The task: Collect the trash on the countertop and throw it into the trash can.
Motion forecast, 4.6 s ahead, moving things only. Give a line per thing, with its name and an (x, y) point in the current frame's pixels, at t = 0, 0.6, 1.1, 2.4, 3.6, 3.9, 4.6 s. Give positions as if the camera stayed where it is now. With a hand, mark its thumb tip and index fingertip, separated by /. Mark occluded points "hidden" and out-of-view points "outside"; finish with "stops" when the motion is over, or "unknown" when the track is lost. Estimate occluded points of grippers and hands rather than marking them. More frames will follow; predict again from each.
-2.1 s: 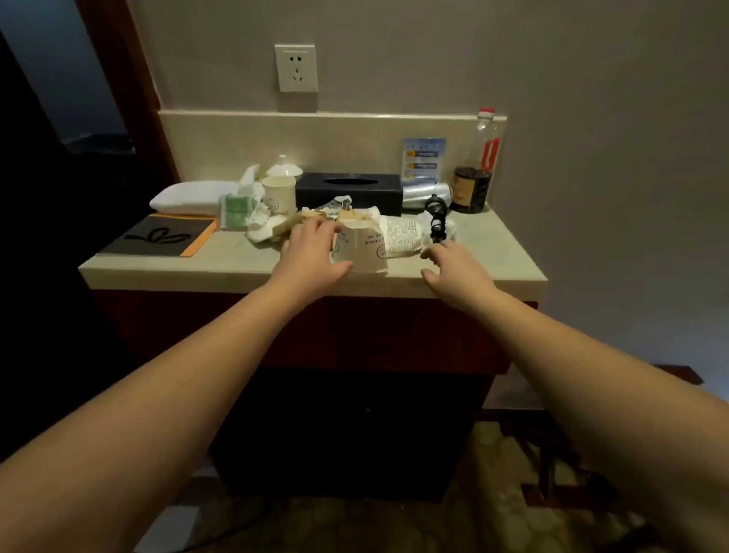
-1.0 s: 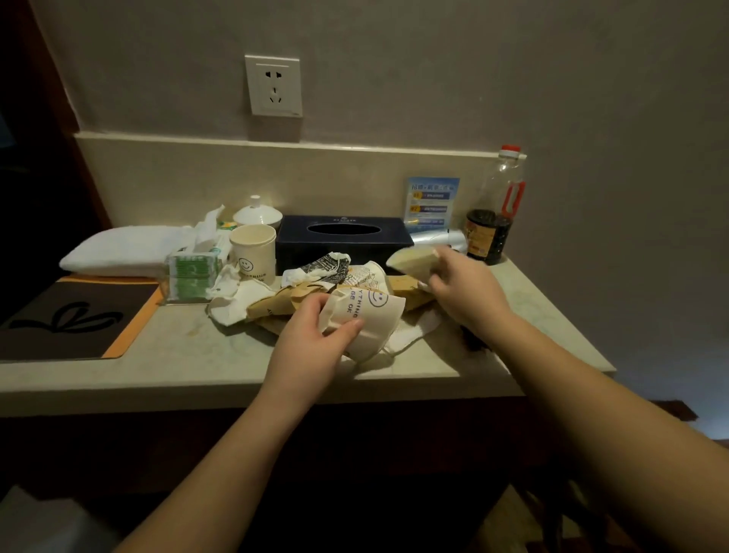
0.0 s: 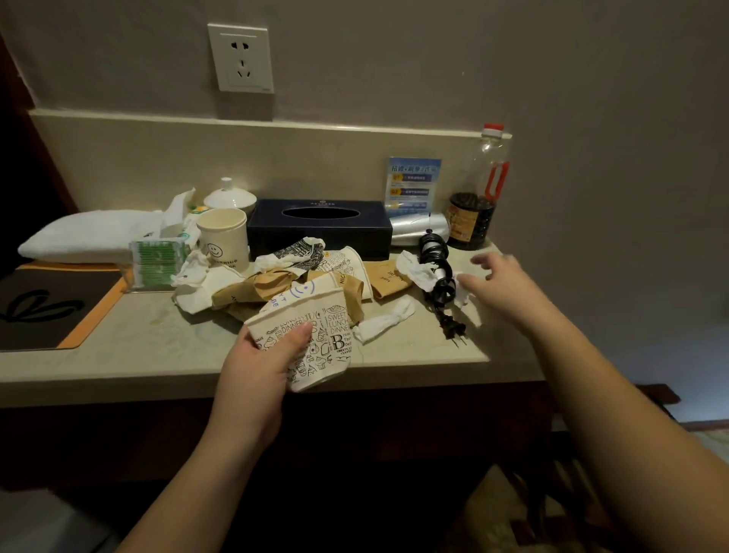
flattened white smiley paper cup: (302, 292) (305, 282) (298, 281) outside outside hidden hidden
flattened white doodle paper cup: (310, 337) (317, 330) (315, 328) outside outside stops
crumpled white tissue: (416, 271) (415, 270) (413, 246) outside outside hidden hidden
left hand: (312, 329)/(298, 307) (318, 319)/(303, 299) (313, 318)/(301, 297) outside outside outside (601, 523)/(591, 516)
right hand: (459, 273)/(469, 259) (414, 267)/(412, 261) (403, 244)/(400, 229) outside outside outside outside

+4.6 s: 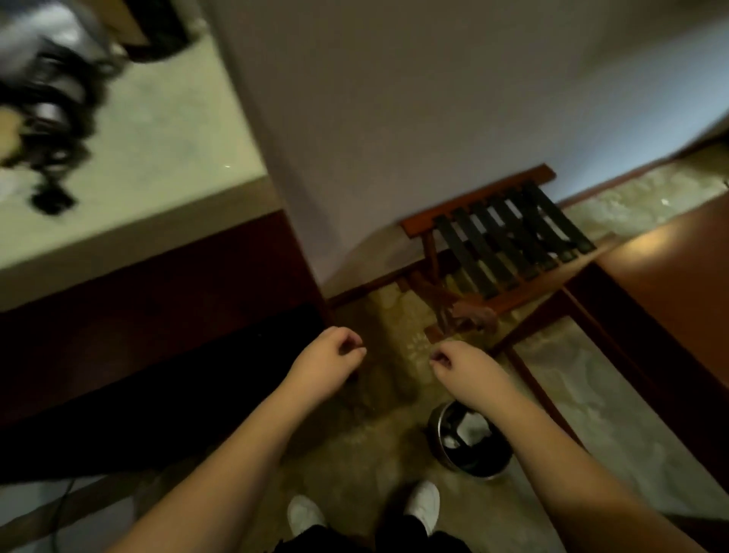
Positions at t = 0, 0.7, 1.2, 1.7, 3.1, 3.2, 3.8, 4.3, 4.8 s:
left hand: (367, 343)/(365, 338) outside outside outside outside outside outside outside outside
right hand: (427, 358)/(429, 361) outside outside outside outside outside outside outside outside

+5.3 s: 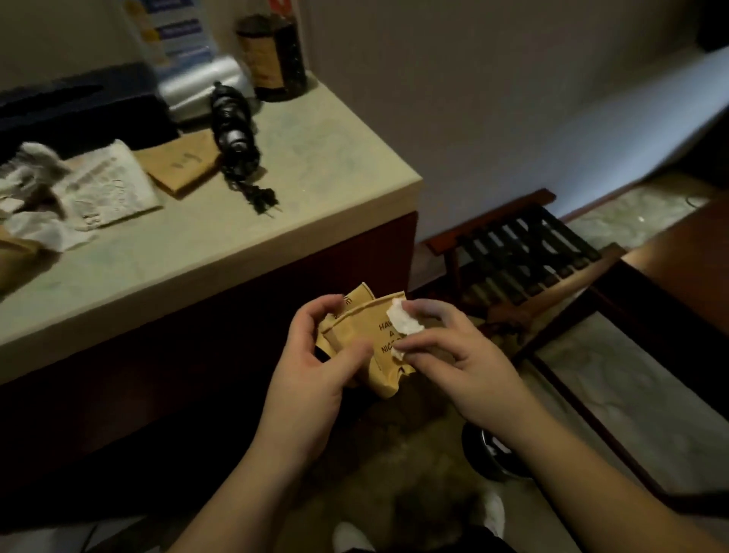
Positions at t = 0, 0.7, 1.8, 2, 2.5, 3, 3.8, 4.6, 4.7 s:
twisted white tissue: (403, 320) (600, 417) (562, 425) (562, 425) hidden hidden hidden hidden hidden
flattened brown paper cup: (346, 308) (524, 363) hidden hidden hidden hidden hidden hidden hidden
flattened brown paper cup with lettering: (371, 340) (537, 393) (536, 407) (536, 407) hidden hidden hidden hidden hidden
left hand: (372, 338)/(348, 293) (531, 381)/(520, 359) (532, 423)/(520, 414) (532, 419)/(522, 415) (506, 373)/(496, 368) (395, 325)/(389, 313) outside outside outside
right hand: (403, 355)/(389, 350) (589, 414)/(590, 415) (560, 445)/(557, 446) (563, 438)/(559, 439) (554, 386)/(550, 389) (445, 331)/(438, 325) (148, 266)/(147, 266) outside outside

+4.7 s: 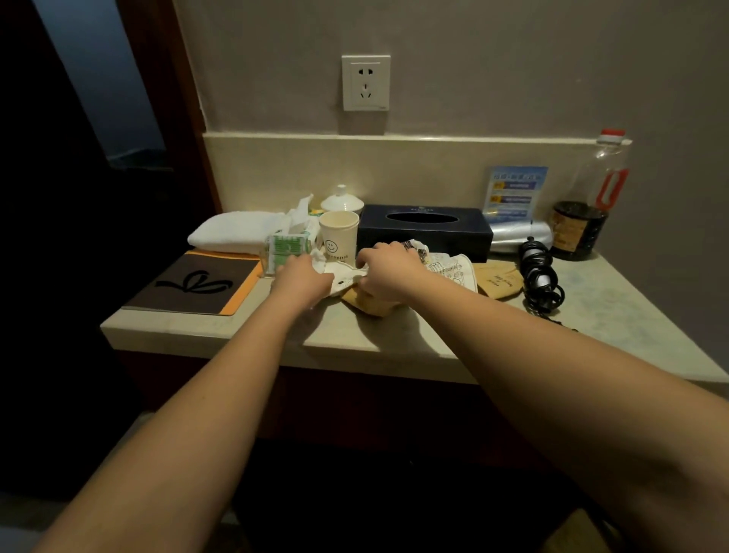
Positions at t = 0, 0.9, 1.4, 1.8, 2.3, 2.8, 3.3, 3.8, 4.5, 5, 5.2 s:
crushed brown paper cup: (369, 301) (369, 301) (369, 301) (369, 301) (369, 301) (369, 301) (369, 301) (381, 307) (370, 261) (516, 295) (632, 378)
crushed white paper cup with cat drawing: (341, 277) (327, 275) (294, 264) (250, 290) (259, 303) (274, 295) (319, 296) (325, 294) (312, 292) (443, 304) (555, 367)
small crumpled white tissue: (318, 261) (284, 260) (259, 259) (222, 288) (231, 300) (246, 291) (293, 291) (298, 289) (282, 286) (415, 295) (540, 353)
long crumpled white tissue: hidden hidden (342, 283) (342, 283) (334, 278) (362, 234) (384, 281) (396, 298) (385, 271) (551, 305) (665, 396)
left hand: (330, 275)/(314, 262) (322, 266)/(321, 269) (283, 260)/(250, 245) (241, 291)/(233, 277) (252, 303)/(244, 290) (268, 294)/(261, 280) (312, 295)/(307, 279) (318, 294)/(312, 278) (298, 292)/(292, 276) (423, 305)/(422, 286) (525, 360)/(527, 337)
right hand: (359, 276)/(358, 259) (344, 262)/(341, 244) (317, 245)/(305, 218) (323, 257)/(324, 238) (340, 275)/(334, 275) (354, 250)/(356, 242) (368, 291)/(385, 280) (370, 293)/(396, 296) (373, 265)/(377, 263) (538, 301)/(559, 271) (658, 385)/(670, 362)

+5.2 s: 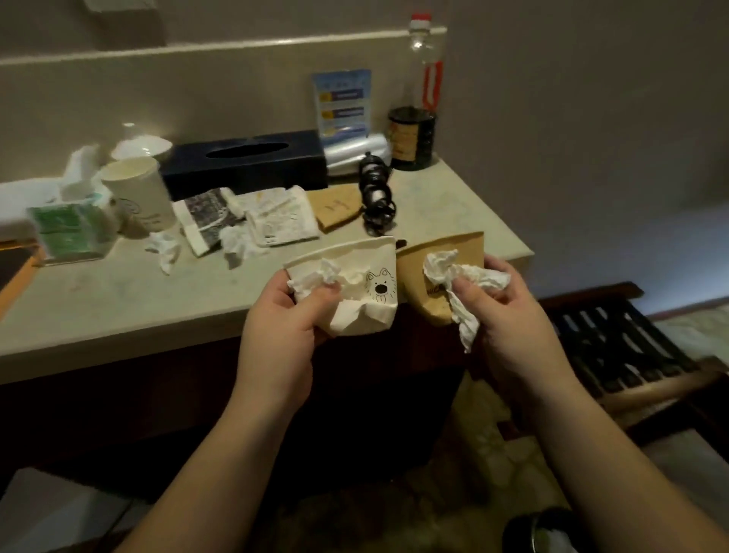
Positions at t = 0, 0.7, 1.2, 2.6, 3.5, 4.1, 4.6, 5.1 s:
crushed brown paper cup: (437, 275) (683, 456) outside (634, 538) hidden hidden hidden hidden
crushed white paper cup with cat drawing: (351, 286) (607, 435) (612, 519) (630, 522) hidden hidden hidden hidden
small crumpled white tissue: (317, 278) (579, 419) hidden hidden hidden hidden hidden hidden
long crumpled white tissue: (459, 285) (699, 475) outside hidden hidden hidden hidden hidden
crumpled white tissue piece: (239, 243) (239, 243) (239, 243) (239, 243) (239, 243) (239, 243) (237, 240) (221, 210)
left hand: (334, 286)/(332, 261) (589, 429)/(589, 413) (602, 512)/(593, 508) (604, 507)/(591, 502) (459, 347)/(458, 339) (206, 238)/(181, 233) (176, 245)/(177, 234) (140, 209)/(145, 201)
right hand: (453, 277)/(470, 251) (701, 466)/(707, 457) outside outside/(648, 552) (511, 341)/(496, 328) (324, 242)/(315, 238) (235, 245)/(217, 224) (214, 199)/(212, 198)

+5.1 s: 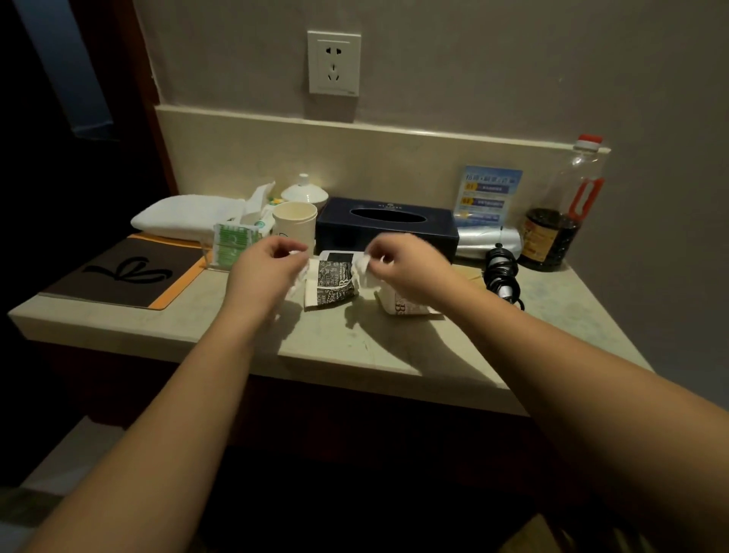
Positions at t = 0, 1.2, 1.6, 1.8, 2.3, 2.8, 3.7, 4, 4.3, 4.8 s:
small white tissue wad: (298, 277) hidden (323, 275) hidden hidden hidden hidden hidden hidden hidden
flattened black patterned paper cup: (331, 282) (332, 281) (340, 233) (345, 240) (399, 283) (406, 297) (420, 292) (555, 425) outside outside
flattened white doodle paper cup: (404, 301) (404, 301) (404, 301) (404, 301) (404, 301) (428, 289) (439, 249) (576, 366) (697, 514) outside
brown "Have a nice day" paper cup: (458, 286) (458, 286) (458, 286) (458, 286) (452, 286) (455, 287) (550, 268) (658, 436) outside outside
left hand: (302, 252)/(308, 246) (289, 250)/(302, 258) (339, 226)/(335, 246) (344, 240)/(345, 241) (402, 272)/(394, 268) (414, 288)/(400, 281) (423, 281)/(413, 262) (561, 411)/(538, 381) outside/(671, 537) outside
right hand: (362, 259)/(359, 257) (329, 284)/(348, 263) (341, 236)/(351, 239) (376, 225)/(379, 236) (447, 286)/(448, 257) (444, 291)/(454, 262) (577, 254)/(566, 250) (700, 432)/(681, 416) outside outside

